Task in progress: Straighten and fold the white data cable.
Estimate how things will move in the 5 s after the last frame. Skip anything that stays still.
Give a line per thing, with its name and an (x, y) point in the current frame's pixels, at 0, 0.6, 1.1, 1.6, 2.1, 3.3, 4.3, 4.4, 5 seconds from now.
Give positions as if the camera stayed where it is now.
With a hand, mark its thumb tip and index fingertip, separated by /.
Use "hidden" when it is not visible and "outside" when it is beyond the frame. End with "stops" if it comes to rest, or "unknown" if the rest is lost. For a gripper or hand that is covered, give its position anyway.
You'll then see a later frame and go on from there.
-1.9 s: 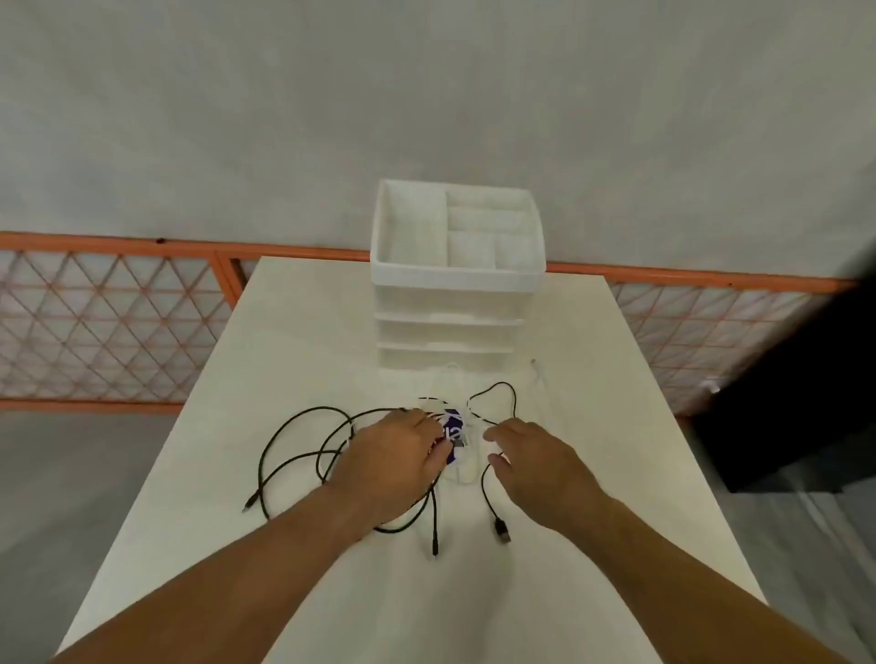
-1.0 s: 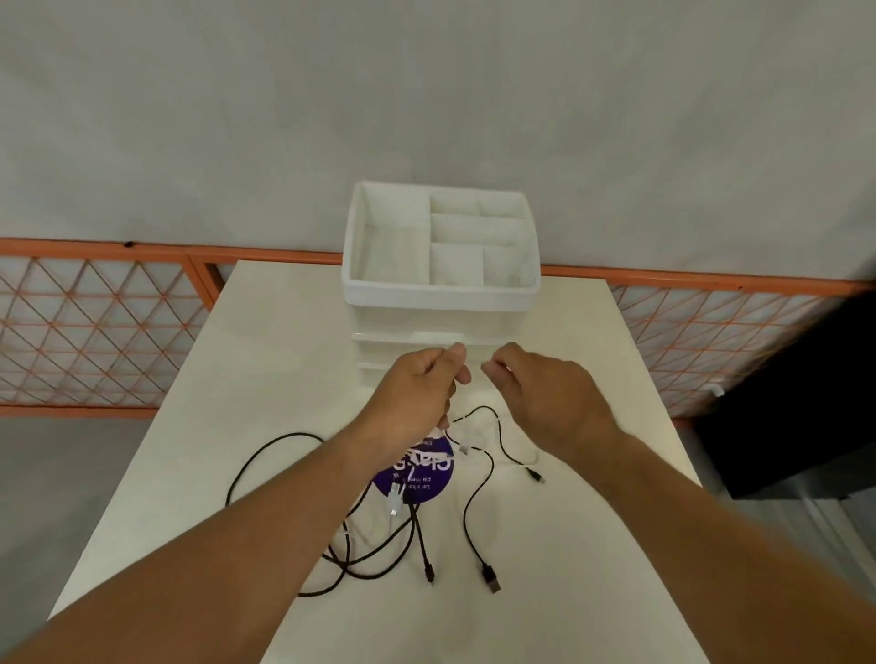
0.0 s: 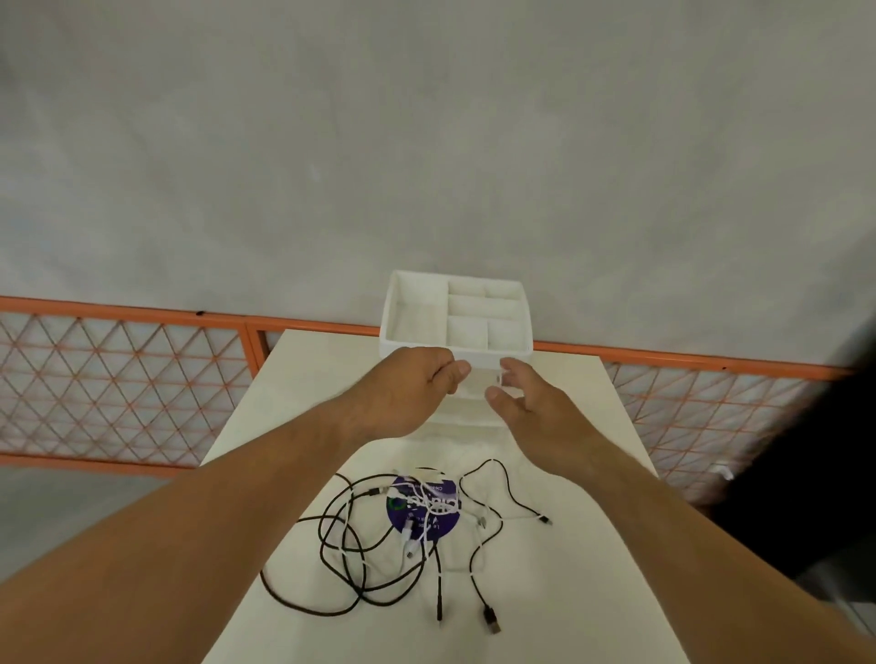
white data cable: (479, 370) (458, 376) (469, 391) (470, 391) (475, 369) (430, 392) (283, 527) (289, 535) (290, 592)
left hand: (466, 358)/(454, 392) (457, 346)/(434, 375) (378, 343)/(343, 369) (352, 344)/(314, 375) (444, 344)/(447, 332) (418, 374)/(392, 405) (197, 511)/(162, 531) (193, 524)/(170, 539) (168, 584)/(190, 560)
right hand: (489, 385)/(492, 361) (465, 371)/(468, 404) (561, 395)/(599, 429) (595, 404)/(629, 440) (500, 360)/(518, 396) (423, 400)/(411, 401) (392, 507)/(408, 533) (394, 555)/(403, 556) (390, 610)/(389, 610)

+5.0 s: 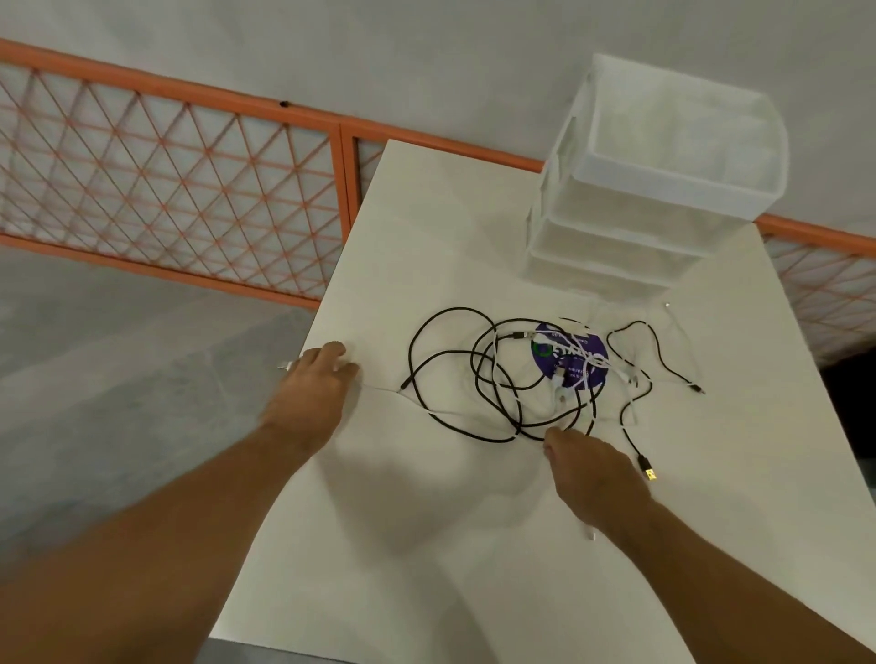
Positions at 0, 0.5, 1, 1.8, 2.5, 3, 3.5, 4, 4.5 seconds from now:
white data cable: (458, 416) (464, 421) (476, 430) (494, 414) (521, 393) (520, 428) (517, 421) (557, 421) (547, 389)
left hand: (332, 391)/(345, 373) (363, 397)/(350, 380) (378, 400)/(364, 386) (378, 394)/(374, 393) (424, 357)/(383, 380) (435, 394)/(392, 406) (440, 396)/(423, 397) (547, 419)/(511, 440) (475, 374)/(448, 399)
right hand: (557, 446)/(551, 445) (572, 439)/(567, 435) (512, 464)/(526, 446) (593, 442)/(621, 468) (632, 394)/(672, 422) (622, 427)/(661, 453) (593, 444)/(605, 452) (587, 414)/(581, 422) (634, 394)/(652, 419)

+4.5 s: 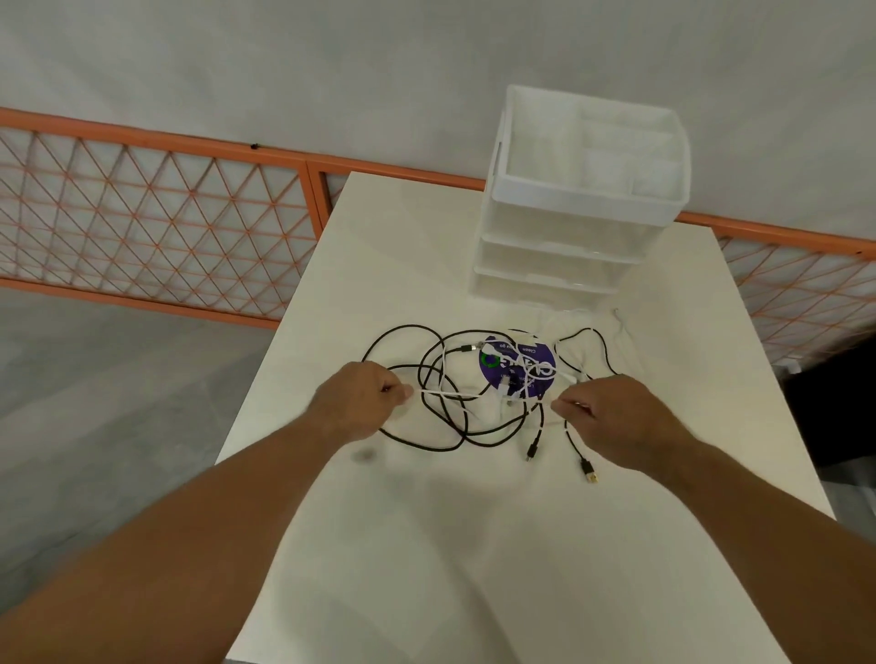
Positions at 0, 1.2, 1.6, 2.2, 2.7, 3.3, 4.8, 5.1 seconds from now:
white data cable: (479, 397) (443, 435) (464, 413) stops
white data cable: (527, 366) (527, 366) (527, 366) (527, 366) (559, 350) (619, 250) (590, 167) (585, 171)
left hand: (409, 386)/(379, 410) (312, 400)/(307, 409) (336, 428)/(326, 401) (391, 404)/(386, 401) (441, 375)/(435, 378) (619, 170)/(619, 180) (549, 100)/(475, 148) (504, 103)/(428, 150)
right hand: (555, 397)/(575, 420) (561, 455)/(564, 468) (543, 463)/(550, 445) (526, 410)/(541, 418) (576, 359)/(580, 373) (686, 151)/(672, 167) (706, 139)/(759, 192) (730, 158)/(786, 206)

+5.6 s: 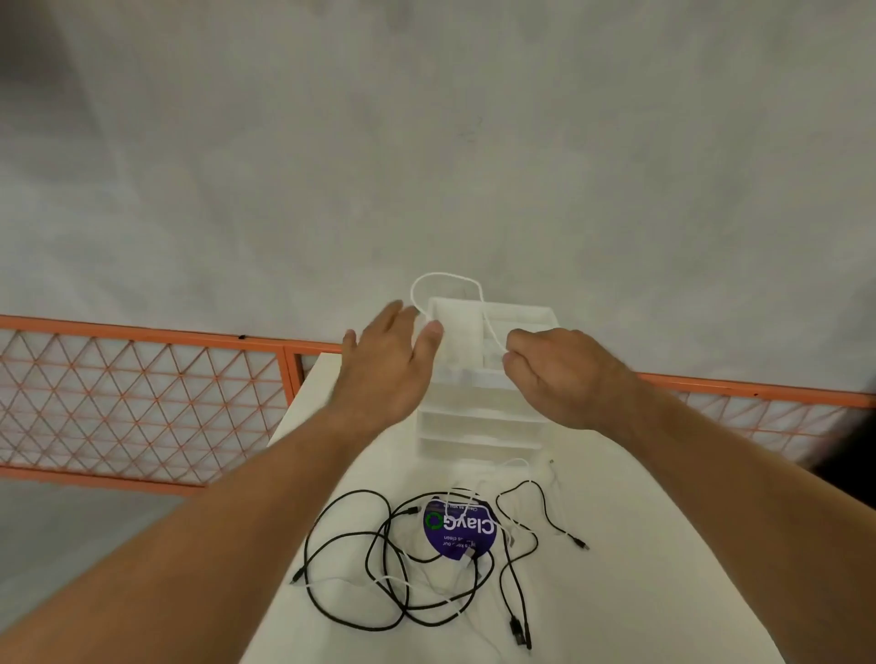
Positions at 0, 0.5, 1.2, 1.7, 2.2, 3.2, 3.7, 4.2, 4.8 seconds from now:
white data cable: (463, 278) (491, 347) (501, 353) (485, 389) (469, 396) (447, 360) (475, 368) (450, 353) (463, 363)
left hand: (433, 320)/(422, 322) (480, 333)/(483, 363) (482, 334)/(462, 381) (486, 375)/(475, 413) (456, 389)/(431, 414) (335, 342)/(325, 373) (365, 327)/(353, 358) (439, 334)/(418, 365) (420, 346)/(409, 371)
right hand: (505, 347)/(532, 370) (497, 340)/(506, 350) (529, 344)/(519, 374) (492, 386)/(489, 407) (488, 391)/(501, 417) (556, 362)/(575, 390) (594, 393)/(591, 412) (471, 348)/(456, 371) (506, 354)/(523, 383)

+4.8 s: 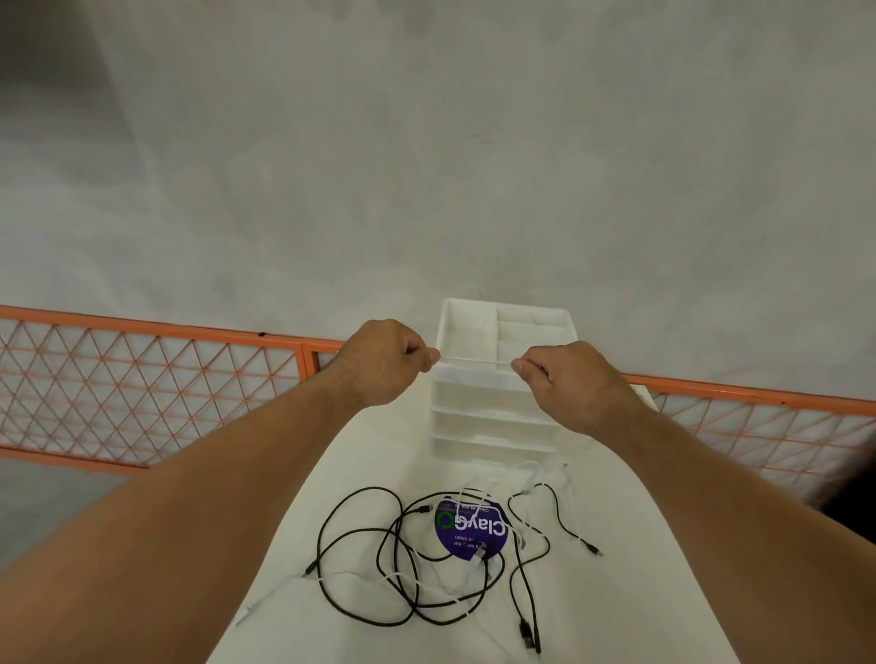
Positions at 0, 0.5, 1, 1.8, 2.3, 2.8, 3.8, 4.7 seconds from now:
white data cable: (408, 578) (408, 578) (408, 578) (408, 578) (408, 578) (394, 574) (393, 619) (399, 625)
white data cable: (475, 364) (413, 467) (381, 576) (381, 579) (391, 612) (395, 585) (397, 625) (408, 628)
left hand: (433, 347)/(422, 371) (322, 453)/(316, 471) (259, 567)/(269, 582) (283, 570)/(277, 562) (273, 581)/(263, 586) (275, 560)/(256, 584) (216, 637)/(224, 621) (287, 626)/(291, 570)
right hand: (519, 356)/(535, 386) (489, 472)/(520, 505) (473, 586)/(487, 612) (458, 592)/(461, 612) (486, 652)/(502, 648) (510, 650)/(510, 648) (541, 638)/(529, 620) outside/(527, 657)

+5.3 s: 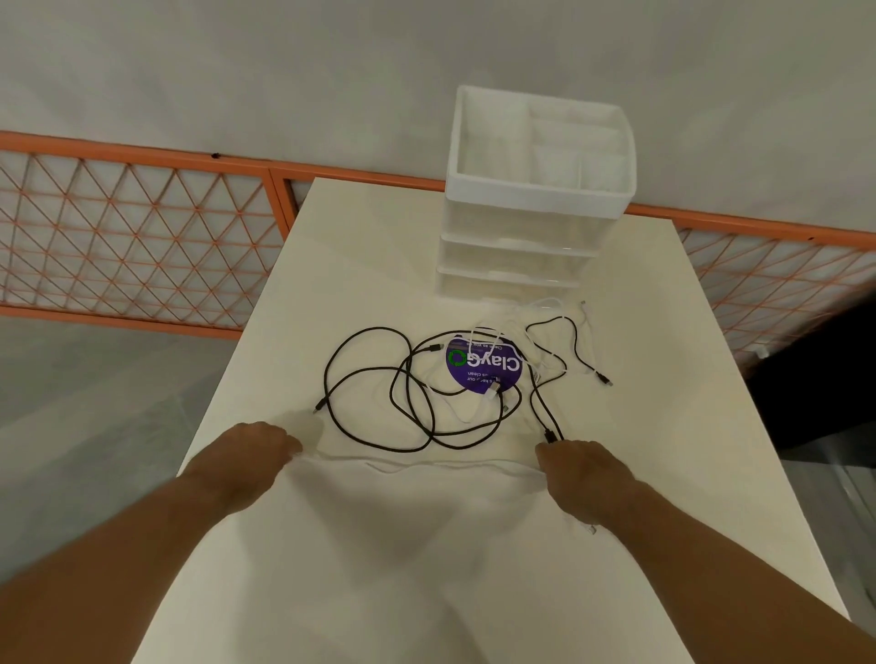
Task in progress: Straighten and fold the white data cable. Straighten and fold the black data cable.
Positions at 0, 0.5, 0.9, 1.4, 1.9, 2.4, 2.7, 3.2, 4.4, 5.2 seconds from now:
white data cable: (424, 464) (428, 413) (432, 454) (432, 452) (440, 438) stops
white data cable: (431, 465) (435, 413) (432, 458) (432, 459) (448, 472) (448, 472) (448, 472) (448, 472) (448, 472) hidden
long black data cable: (438, 392) (438, 392) (438, 392) (438, 392) (438, 392) (438, 392) (438, 392) (426, 344) (478, 255) (494, 259)
left hand: (285, 442)/(302, 449) (319, 410)/(290, 444) (312, 452)/(264, 455) (303, 449)/(278, 451) (300, 463)/(273, 462) (386, 388)/(372, 393) (411, 360)/(401, 362) (407, 339)/(412, 340) (506, 102)/(509, 101) outside
right hand: (559, 467)/(549, 466) (568, 408)/(540, 413) (542, 452)/(566, 449) (571, 452)/(582, 454) (552, 493)/(576, 470) (546, 419)/(556, 410) (502, 381)/(514, 379) (471, 352)/(468, 335) (558, 156)/(546, 90) (531, 100)/(503, 145)

